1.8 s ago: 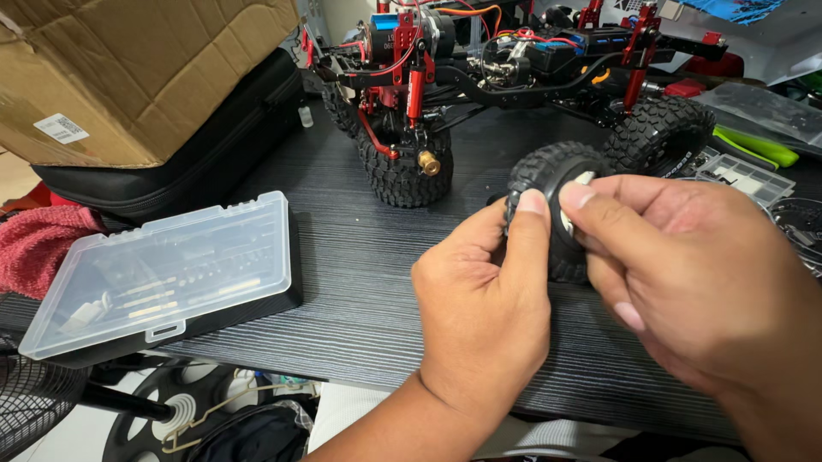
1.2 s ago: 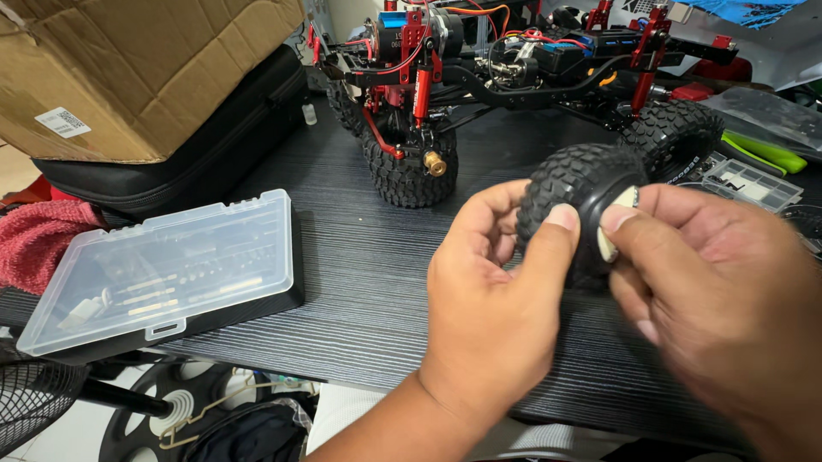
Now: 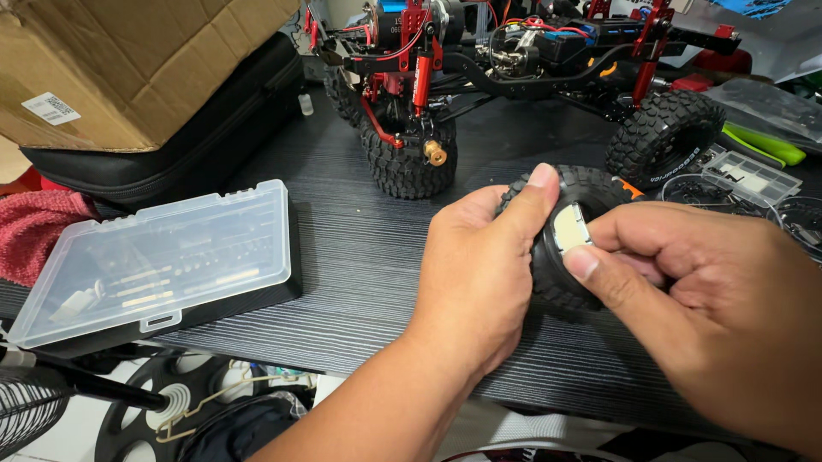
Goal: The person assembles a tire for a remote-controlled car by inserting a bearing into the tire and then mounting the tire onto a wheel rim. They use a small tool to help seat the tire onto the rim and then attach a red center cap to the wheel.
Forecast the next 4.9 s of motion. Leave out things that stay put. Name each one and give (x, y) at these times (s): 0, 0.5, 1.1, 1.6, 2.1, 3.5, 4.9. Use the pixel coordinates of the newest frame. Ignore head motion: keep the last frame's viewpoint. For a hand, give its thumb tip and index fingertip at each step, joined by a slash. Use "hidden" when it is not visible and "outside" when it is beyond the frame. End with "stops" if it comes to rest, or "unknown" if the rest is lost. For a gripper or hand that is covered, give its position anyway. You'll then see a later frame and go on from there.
small black rubber tire: (565, 234) (564, 241) (569, 228) (574, 230) (571, 212) (542, 221) (413, 223)
silver wheel ring with cream band: (573, 231) (582, 241) (595, 245) (616, 242) (639, 232) (638, 227) (575, 206)
left hand: (542, 173)/(565, 205) (538, 177)/(561, 206) (566, 169)/(580, 204) (570, 166)/(585, 195) (585, 166)/(581, 210) (542, 167)/(533, 211) (444, 273)/(437, 238)
right hand: (577, 262)/(568, 257) (598, 275)/(592, 268) (582, 274)/(605, 280) (602, 280)/(613, 284) (603, 251)/(614, 257) (621, 269)/(635, 277) (569, 234)/(594, 209)

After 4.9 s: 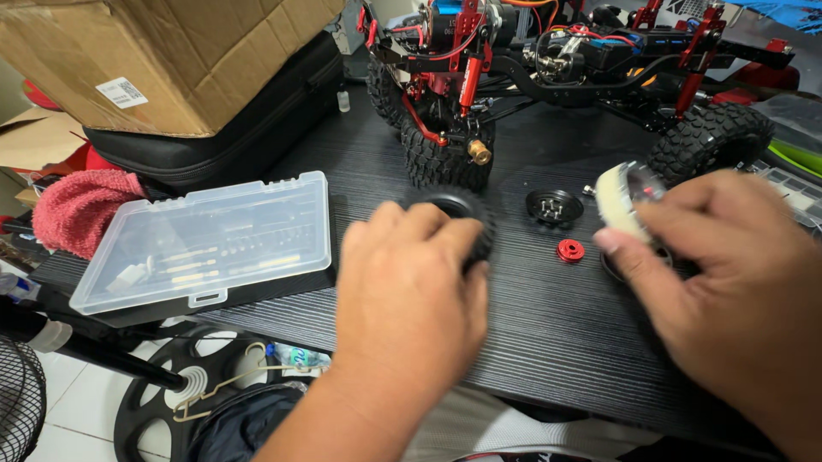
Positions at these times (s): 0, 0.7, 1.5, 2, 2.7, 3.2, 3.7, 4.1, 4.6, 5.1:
small black rubber tire: (446, 221) (375, 205) (375, 205) (375, 205) (375, 205) (375, 205) hidden hidden hidden hidden
silver wheel ring with cream band: (632, 205) (578, 263) (610, 279) (656, 260) (726, 56) outside hidden hidden hidden hidden
left hand: (483, 268)/(478, 233) (490, 267)/(492, 218) (593, 329)/(576, 265) (630, 291)/(623, 238) (692, 37)/(695, 36) outside outside unknown
right hand: (607, 239)/(635, 216) (574, 320)/(574, 277) (610, 345)/(595, 303) (646, 317)/(643, 253) (667, 128)/(663, 100) outside outside unknown

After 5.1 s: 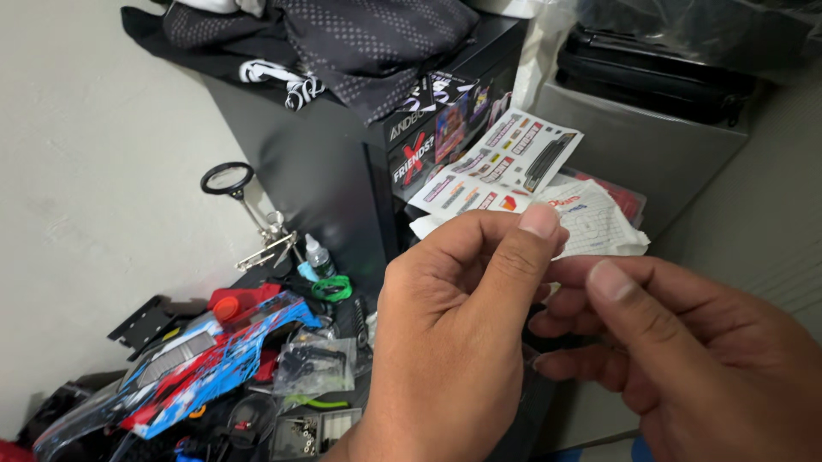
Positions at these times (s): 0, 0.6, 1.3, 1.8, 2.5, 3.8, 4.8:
clear zip bag of tires: (706, 32) (706, 32) (706, 32) (551, 230) (436, 376) outside outside
left hand: (539, 219)/(562, 246) (647, 165)/(633, 219) (617, 29)/(600, 34) unknown
right hand: (619, 280)/(579, 273) (789, 229)/(692, 234) (768, 228)/(724, 206) (735, 226)/(700, 233) (590, 316)/(568, 311) (506, 417)/(493, 360) outside

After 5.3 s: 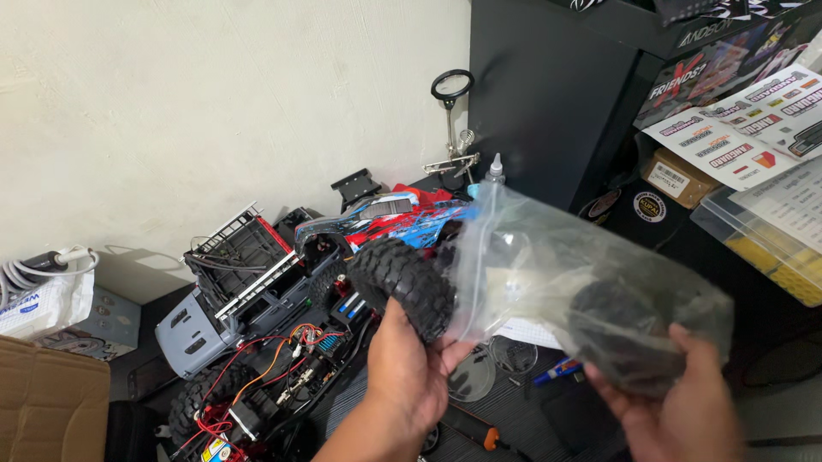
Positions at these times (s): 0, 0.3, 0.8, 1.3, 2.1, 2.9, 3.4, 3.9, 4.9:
clear zip bag of tires: (591, 289) (602, 271) (594, 277) (518, 254) stops
large black knobby tire: (402, 287) (423, 303) (462, 328) (492, 328) (453, 359) (427, 379) (422, 384) (419, 389) (413, 409)
left hand: (405, 284)/(445, 284) (422, 306)/(452, 304) (454, 335)/(455, 331) (481, 333)/(479, 326) (426, 369)/(418, 359) (390, 404)/(367, 359) (391, 429)/(366, 370) (397, 431)/(371, 389) (399, 437)/(375, 405)
right hand: (678, 329)/(648, 319) (674, 300)/(666, 307) (647, 307)/(640, 298) (563, 326)/(553, 321) (481, 349)/(474, 329) (454, 365)/(449, 332) (452, 361)/(447, 327) (442, 363)/(443, 332) (425, 393)/(426, 356)

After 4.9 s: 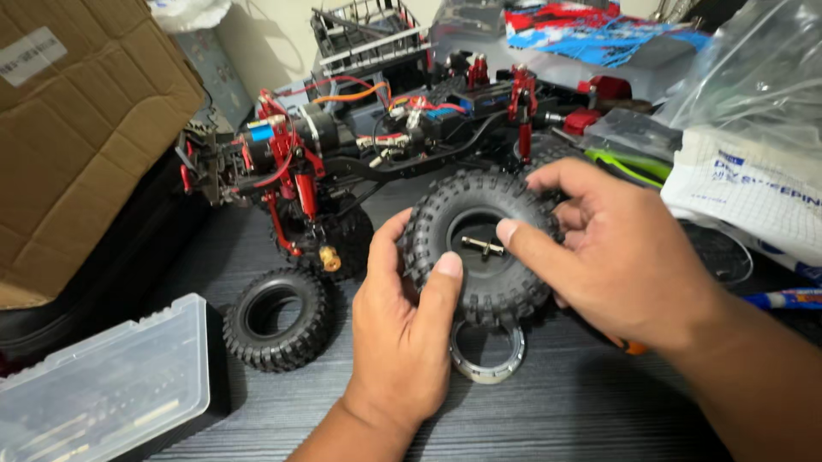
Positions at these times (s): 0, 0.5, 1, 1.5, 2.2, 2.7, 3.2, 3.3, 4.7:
large black knobby tire: (483, 248) (476, 250) (493, 237) (473, 230) (518, 62) (550, 6) outside outside (579, 49)
left hand: (451, 259)/(426, 212) (450, 257)/(423, 209) (456, 247)/(436, 200) (432, 254)/(401, 200) (471, 22)/(433, 17) outside outside outside outside
right hand: (509, 235)/(524, 193) (502, 240)/(520, 198) (520, 228)/(537, 187) (511, 235)/(524, 183) (561, 66)/(565, 60) (591, 26)/(596, 27) (623, 1)/(624, 9) outside/(623, 6) (626, 74)/(628, 59)

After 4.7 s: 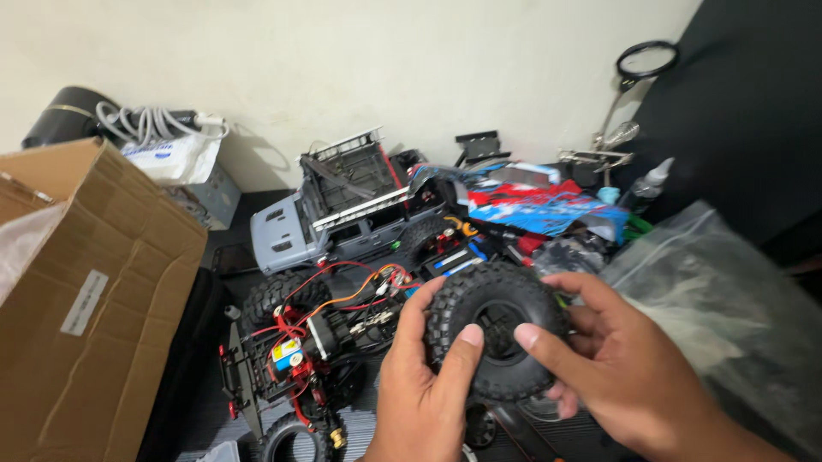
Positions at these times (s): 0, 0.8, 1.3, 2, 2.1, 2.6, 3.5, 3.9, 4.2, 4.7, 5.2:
large black knobby tire: (498, 331) (468, 381) (464, 411) (454, 403) (452, 403) (451, 396) (444, 395) (450, 402) (449, 406) (534, 330) (465, 396)
left hand: (472, 329)/(450, 279) (436, 400)/(420, 341) (433, 428)/(417, 373) (424, 417)/(417, 377) (423, 416)/(416, 376) (419, 409)/(417, 368) (412, 407)/(409, 366) (416, 402)/(415, 364) (414, 413)/(415, 371) (416, 437)/(411, 404) (433, 451)/(439, 424)
right hand: (528, 340)/(542, 293) (503, 386)/(509, 333) (490, 398)/(497, 356) (469, 399)/(492, 358) (466, 403)/(491, 358) (469, 395)/(489, 354) (449, 448)/(468, 339) (455, 454)/(461, 355) (456, 433)/(457, 358) (541, 333)/(543, 308) (495, 380)/(481, 360)

